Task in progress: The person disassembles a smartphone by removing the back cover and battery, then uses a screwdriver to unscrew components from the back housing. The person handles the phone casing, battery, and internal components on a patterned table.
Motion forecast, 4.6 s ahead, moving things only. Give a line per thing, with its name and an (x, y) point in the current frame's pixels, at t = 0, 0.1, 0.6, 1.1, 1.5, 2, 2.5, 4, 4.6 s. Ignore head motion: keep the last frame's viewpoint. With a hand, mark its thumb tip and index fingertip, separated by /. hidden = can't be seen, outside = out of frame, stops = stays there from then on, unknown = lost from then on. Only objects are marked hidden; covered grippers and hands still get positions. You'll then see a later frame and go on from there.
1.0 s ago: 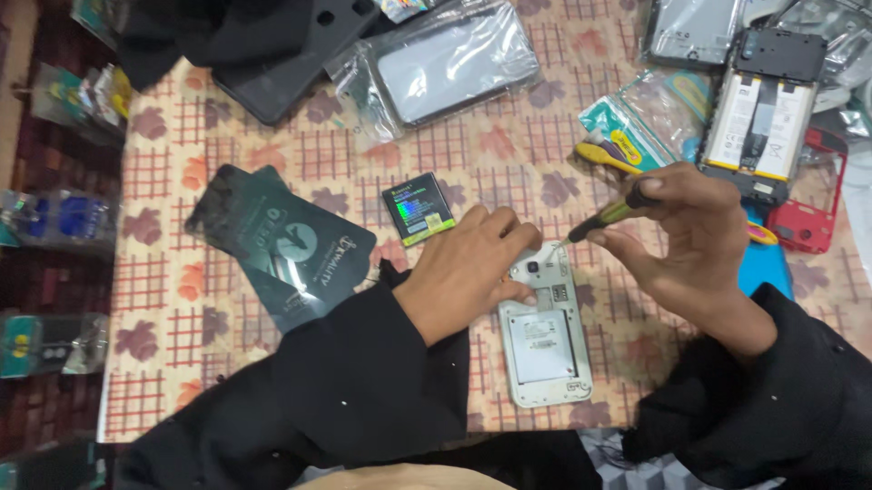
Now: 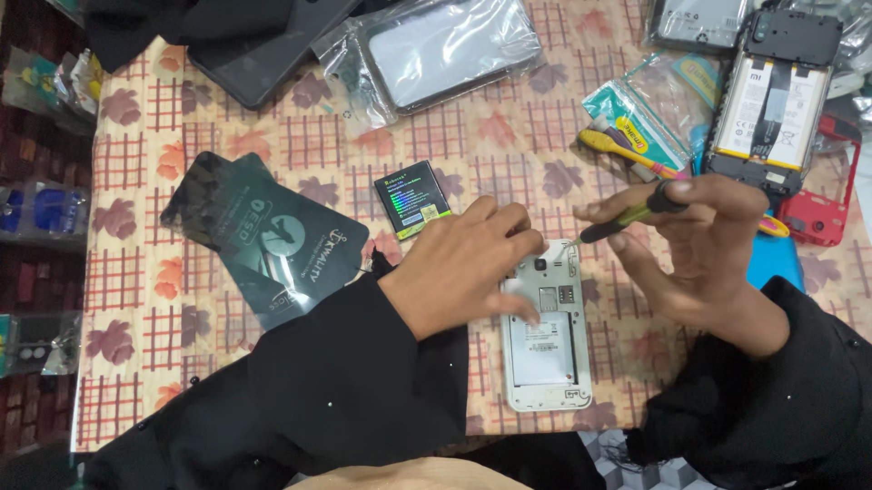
black and yellow-green screwdriver: (624, 219) (625, 217) (626, 242) (637, 242) (642, 228) (633, 246) (583, 336) (644, 293) (616, 282)
right hand: (614, 239)/(671, 192) (600, 260)/(673, 200) (587, 254)/(658, 218) (605, 264)/(682, 220) (605, 250)/(685, 201) (610, 256)/(679, 216) (597, 385)/(603, 398) (646, 317)/(640, 275) (597, 298)/(658, 277)

